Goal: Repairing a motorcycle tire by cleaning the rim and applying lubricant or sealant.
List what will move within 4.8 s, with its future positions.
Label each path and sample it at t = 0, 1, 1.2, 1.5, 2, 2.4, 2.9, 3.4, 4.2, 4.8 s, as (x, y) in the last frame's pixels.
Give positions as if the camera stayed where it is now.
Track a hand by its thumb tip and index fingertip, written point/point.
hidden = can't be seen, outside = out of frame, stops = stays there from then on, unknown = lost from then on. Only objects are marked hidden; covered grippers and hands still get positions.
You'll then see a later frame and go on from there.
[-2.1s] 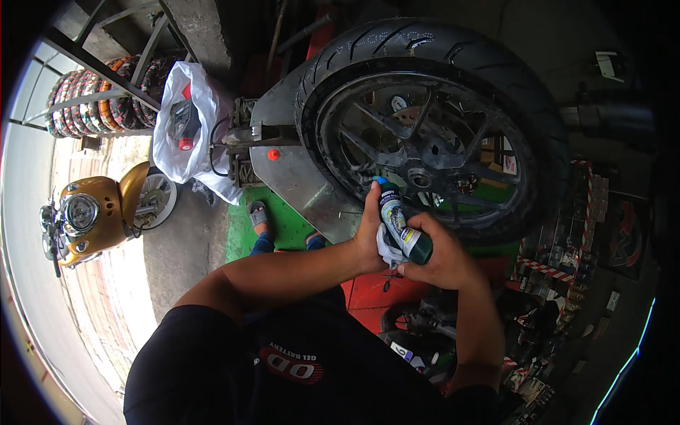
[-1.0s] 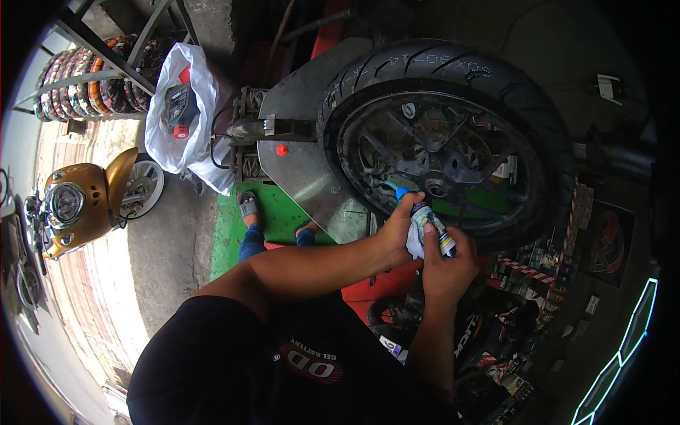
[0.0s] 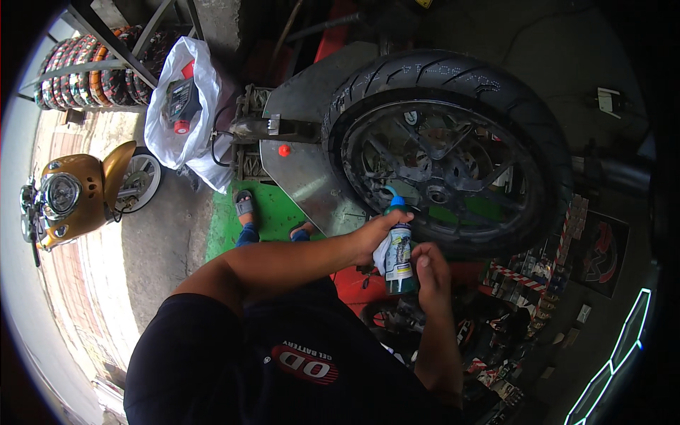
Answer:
green sealant bottle with blue cap: (399, 251) (361, 205) (362, 206) (365, 212) (326, 185) (322, 174) (318, 164) stops
left hand: (408, 215)/(407, 229) (350, 224)/(360, 186) (351, 225)/(358, 186) (350, 230)/(355, 194) (330, 200)/(328, 165) (325, 199)/(318, 151) (318, 187)/(308, 137) (298, 183)/(295, 136) (280, 169)/(260, 111) (305, 171)/(288, 113)
right hand: (420, 250)/(415, 255) (383, 183)/(383, 190) (385, 184)/(384, 192) (394, 197)/(385, 201) (350, 225)/(353, 218) (344, 224)/(346, 216) (332, 223)/(341, 218) (381, 250)/(372, 237) (399, 191)/(401, 186) (392, 189)/(396, 184)

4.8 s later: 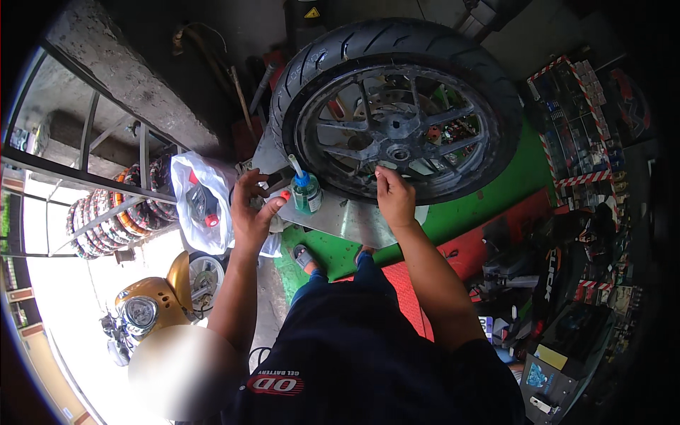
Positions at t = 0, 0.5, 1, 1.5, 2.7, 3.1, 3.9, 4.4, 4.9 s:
left hand: (287, 201)/(256, 170) (289, 214)/(263, 190) (282, 222)/(258, 202) (284, 232)/(261, 212) (374, 186)/(369, 179) (375, 185)/(370, 183) (356, 199)/(349, 196) (350, 209)/(341, 206) (350, 212)/(343, 206)
right hand: (380, 174)/(379, 168) (376, 170)/(376, 164) (375, 176)/(378, 176) stops

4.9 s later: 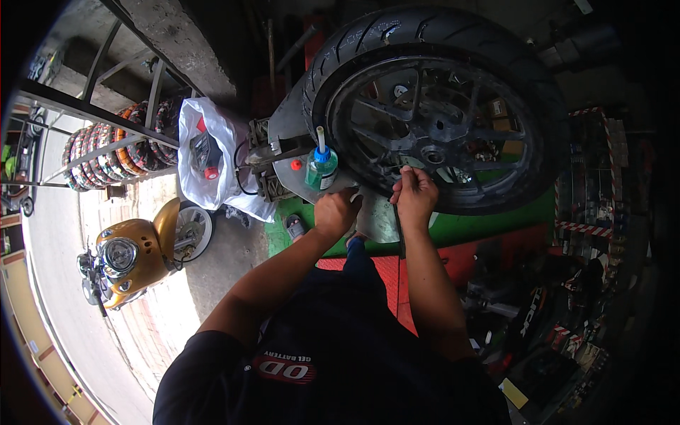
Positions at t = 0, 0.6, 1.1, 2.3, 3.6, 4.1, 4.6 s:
white rag: (355, 197) (361, 220) (282, 212) hidden (253, 208) (250, 211) (248, 217)
left hand: (359, 198)/(354, 190) (355, 222)/(359, 202) (276, 216)/(277, 198) (226, 192)/(227, 196) (256, 216)/(249, 203) (249, 219)/(245, 205) (248, 223)/(242, 212)
right hand: (406, 166)/(399, 172) (411, 169)/(403, 175) (417, 171)/(410, 175) (422, 180)/(416, 183) (410, 165)/(404, 169) (403, 163)/(398, 169) (403, 164)/(398, 169)

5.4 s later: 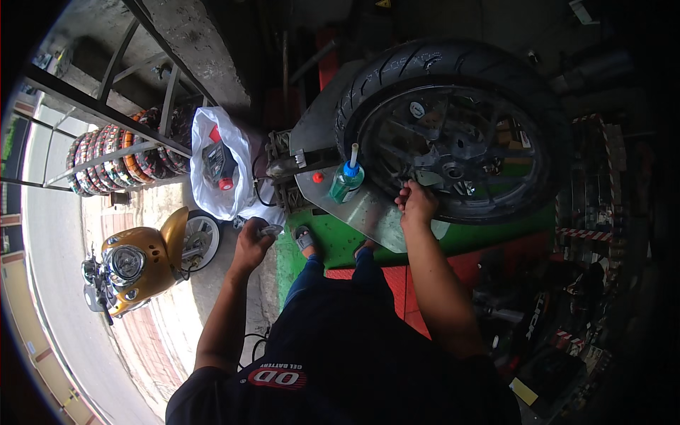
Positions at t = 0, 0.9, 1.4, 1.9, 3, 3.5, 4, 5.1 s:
green sealant bottle with blue cap: (345, 183) (345, 183) (346, 180) (374, 216) (406, 238) (420, 230) (419, 226) (425, 231)
white rag: (270, 231) (273, 227) (310, 210) hidden (385, 273) (411, 267) (417, 259) (422, 266)
left hand: (272, 237)/(265, 227) (271, 232)/(267, 224) (318, 216)/(309, 197) (357, 244)/(364, 206) (408, 266)/(392, 247) (433, 257)/(425, 245) (435, 248)/(423, 236) (440, 251)/(429, 239)
right hand: (416, 177)/(411, 182) (380, 227)/(387, 231) (331, 190)/(367, 158) (363, 231)/(385, 188) (422, 200)/(424, 181) (422, 189)/(421, 181) stops

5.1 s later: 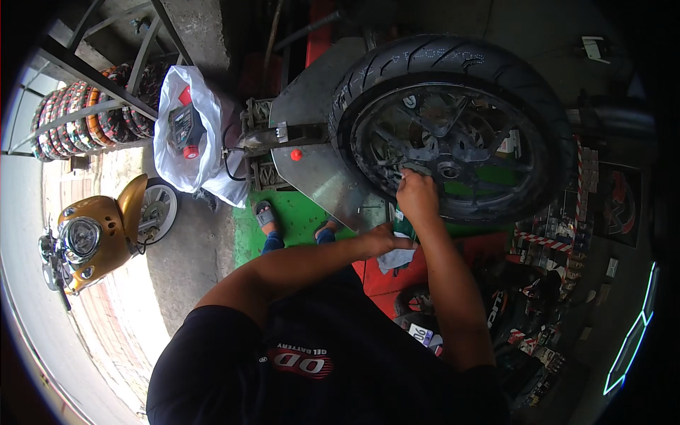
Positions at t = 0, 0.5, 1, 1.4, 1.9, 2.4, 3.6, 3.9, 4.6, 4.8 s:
green sealant bottle with blue cap: (403, 223) (402, 220) (423, 219) (431, 219) (434, 215) (407, 217) (380, 204) (372, 217) (325, 201) (328, 188)
white rag: (395, 258) (399, 255) (424, 246) (436, 232) (443, 229) (397, 250) hidden hidden hidden hidden
left hand: (417, 246)/(403, 231) (419, 241)/(408, 230) (433, 217)/(436, 233) (437, 196)/(445, 214) (434, 190)/(448, 210) (419, 213)/(415, 216) (379, 226)/(365, 194) (367, 237)/(357, 203) (328, 216)/(313, 184) (332, 202)/(315, 172)
right hand: (404, 177)/(402, 169) (398, 177)/(401, 169) (409, 255)/(444, 231) (427, 248)/(452, 232) (436, 244)/(451, 226) (434, 226)/(435, 222) (403, 169)/(389, 176) (411, 186)/(397, 190) (359, 215)/(364, 207) (359, 213)/(361, 207)

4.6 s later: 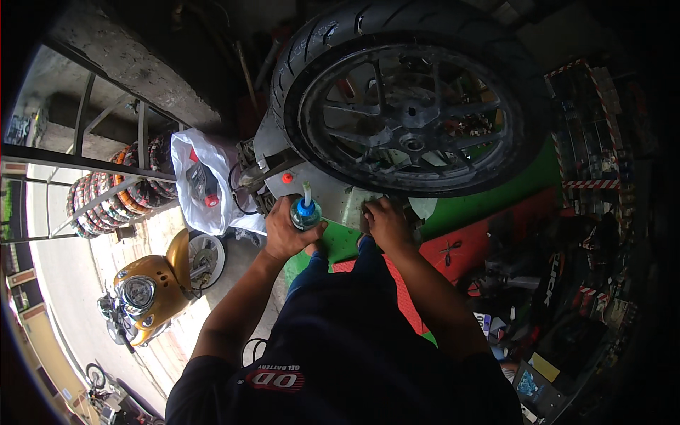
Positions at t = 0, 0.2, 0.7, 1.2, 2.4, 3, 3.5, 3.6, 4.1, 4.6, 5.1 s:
green sealant bottle with blue cap: (306, 212) (305, 200) (311, 189) stops
left hand: (323, 225)/(302, 200) (324, 211)/(301, 188) (332, 197)/(304, 172) (326, 212)/(291, 179) (306, 238)/(279, 214) (294, 237)/(265, 215) (289, 239)/(262, 221) (288, 239)/(261, 221) (290, 240)/(263, 221) (290, 238)/(265, 221) (285, 221)/(300, 231)
right hand: (368, 215)/(371, 206) (368, 213)/(370, 207) (365, 217)/(367, 208) (396, 167)/(399, 161) (380, 165)/(379, 155) (386, 160)/(381, 168) (385, 162)/(383, 168) (384, 162)/(384, 170) (385, 161)/(386, 165) (385, 160)/(386, 165) (395, 189)/(395, 189)

